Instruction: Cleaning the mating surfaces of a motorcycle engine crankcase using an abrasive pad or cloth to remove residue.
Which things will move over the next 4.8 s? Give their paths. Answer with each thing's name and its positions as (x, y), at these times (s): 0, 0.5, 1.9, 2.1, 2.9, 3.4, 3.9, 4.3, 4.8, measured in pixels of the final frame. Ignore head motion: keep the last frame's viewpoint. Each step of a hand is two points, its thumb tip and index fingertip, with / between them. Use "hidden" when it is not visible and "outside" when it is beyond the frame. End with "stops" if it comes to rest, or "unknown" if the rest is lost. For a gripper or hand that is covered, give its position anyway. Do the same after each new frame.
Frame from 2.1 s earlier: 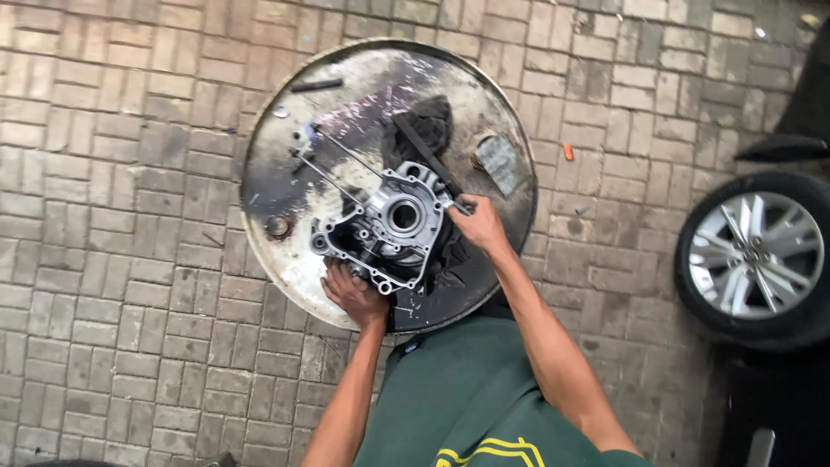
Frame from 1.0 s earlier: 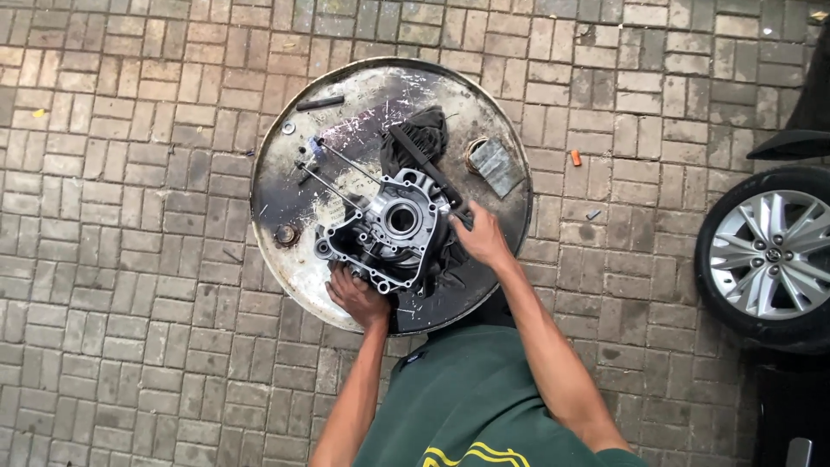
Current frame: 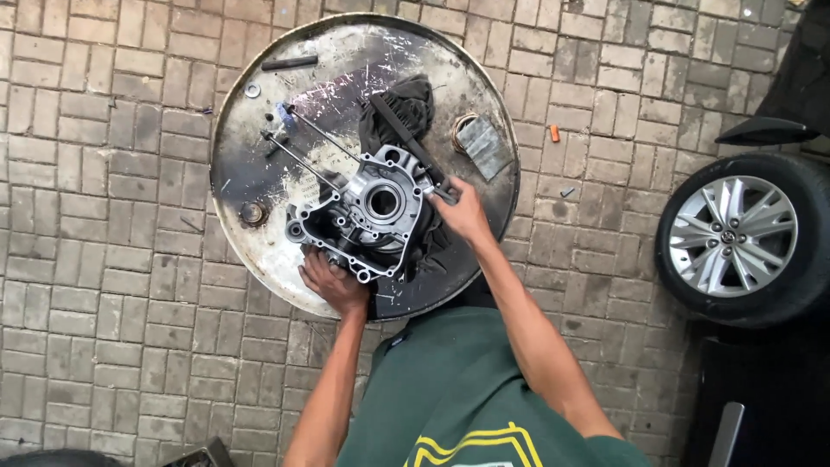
right hand: (427, 197)/(434, 194) (439, 190)/(445, 193) (432, 202)/(434, 193) (428, 195)/(433, 186) (426, 199)/(431, 191) (428, 196)/(432, 190) (430, 198)/(438, 192) (445, 193)/(444, 186) (442, 193)/(444, 186)

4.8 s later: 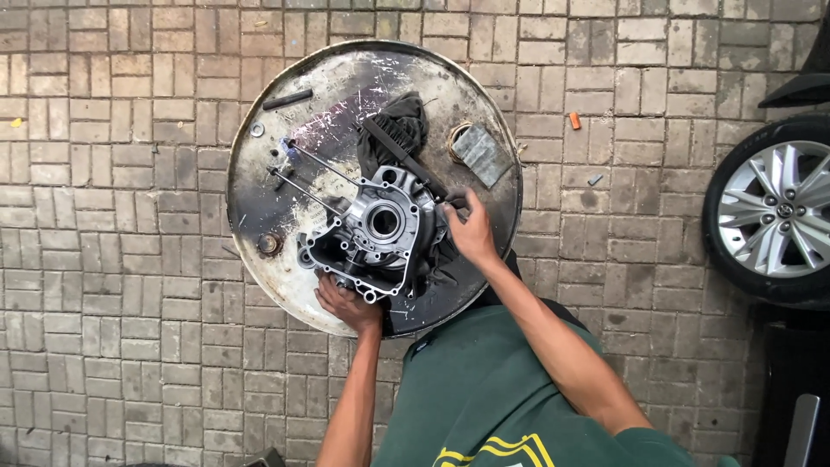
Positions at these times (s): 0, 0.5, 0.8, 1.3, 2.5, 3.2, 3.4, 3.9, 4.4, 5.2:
small dark abrasive pad: (455, 204) (446, 214) (442, 227) (442, 235) (445, 238) (444, 231) stops
right hand: (443, 205)/(444, 198) (436, 218)/(443, 211) (434, 232)/(436, 217) (434, 238)/(436, 220) (437, 243)/(439, 222) (439, 236)/(437, 219) (443, 236)/(439, 227) (440, 233)/(433, 229) (439, 227)/(436, 223) (445, 242)/(438, 221)

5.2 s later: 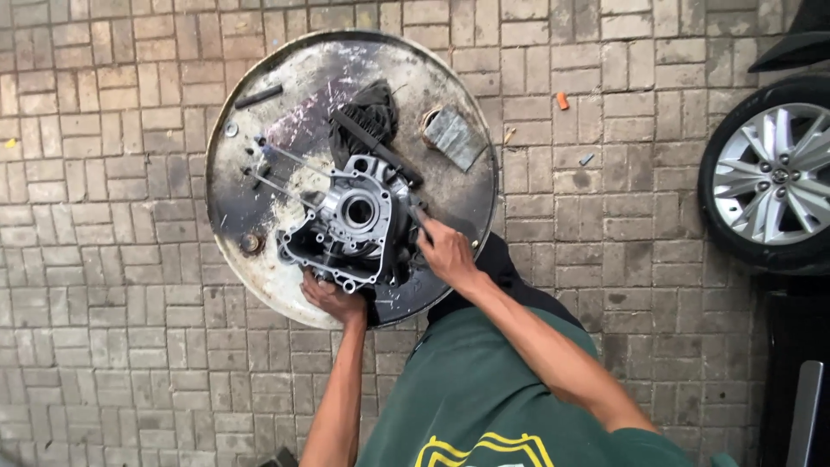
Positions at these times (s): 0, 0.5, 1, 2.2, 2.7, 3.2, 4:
small dark abrasive pad: (419, 217) (415, 208) (412, 217) (427, 198) (432, 207) (400, 217) (400, 215)
left hand: (321, 285)/(312, 269) (321, 285)/(313, 267) (322, 286)/(313, 268) (328, 276)/(326, 264) (327, 278)/(324, 264) (328, 278)/(326, 263) (282, 266)/(260, 273)
right hand: (422, 229)/(415, 209) (417, 213)/(411, 195) (410, 231)/(403, 211) (425, 197)/(438, 180) (415, 204)/(433, 192) (391, 227)/(390, 196) (392, 230)/(389, 196)

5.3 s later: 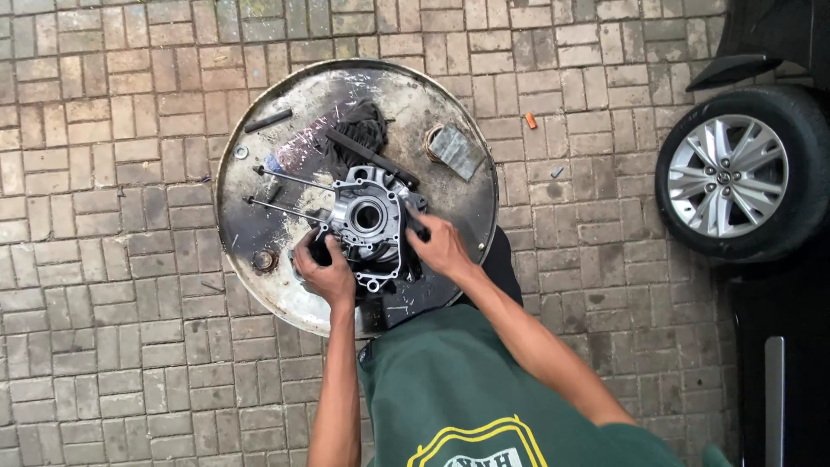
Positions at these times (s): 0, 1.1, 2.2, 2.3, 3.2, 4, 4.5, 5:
small dark abrasive pad: (416, 224) (421, 198) (420, 193) (420, 192) (429, 209) (429, 206) (432, 224) (421, 215)
right hand: (408, 235)/(406, 211) (406, 206)/(411, 203) (409, 199)/(412, 194) (408, 201)/(411, 196) (422, 198)/(441, 193) (414, 198)/(439, 188) (409, 227)/(441, 209) (410, 212)/(411, 204)

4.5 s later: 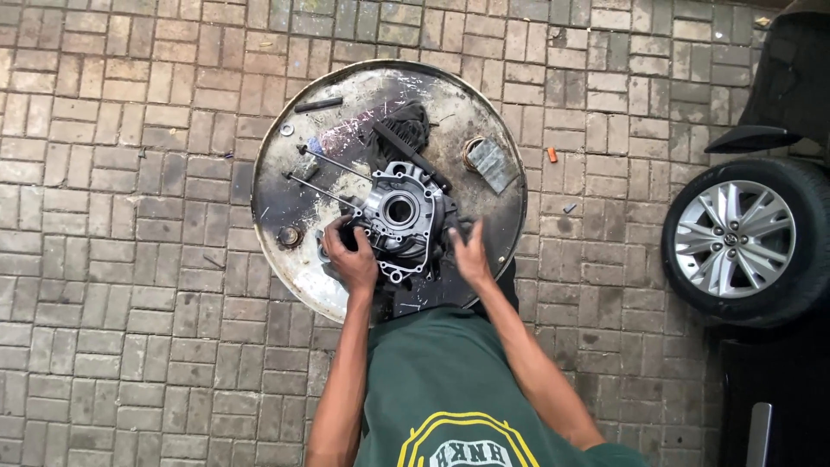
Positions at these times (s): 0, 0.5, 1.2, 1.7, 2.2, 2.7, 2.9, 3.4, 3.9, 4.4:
small dark abrasive pad: (460, 228) (450, 219) (440, 230) (443, 225) (443, 227) (441, 217) (441, 237) (443, 233) (446, 235) (450, 226)
right hand: (439, 227)/(470, 216) (440, 213)/(442, 207) (434, 240)/(437, 216) (439, 230)/(441, 215) (435, 247)/(443, 202) (437, 239)/(441, 194) (444, 265)/(442, 217) (444, 257)/(441, 217) (446, 250)/(439, 215) (436, 236)/(438, 212)

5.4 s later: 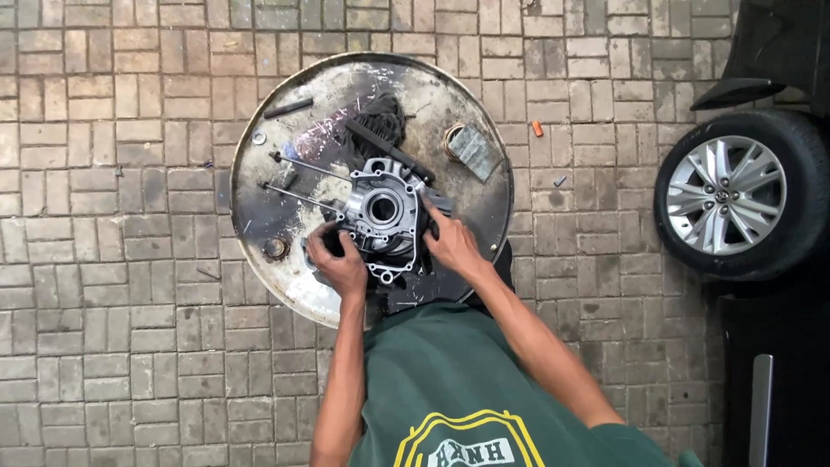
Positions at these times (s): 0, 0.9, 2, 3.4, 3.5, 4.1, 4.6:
small dark abrasive pad: (429, 218) (428, 210) (444, 218) (433, 227) (443, 231) (446, 205) (445, 206)
right hand: (428, 233)/(420, 191) (426, 228)/(419, 188) (431, 224)/(434, 208) (427, 233)/(425, 213) (436, 238)/(437, 223) (449, 207)/(446, 195) (430, 210)/(446, 200)

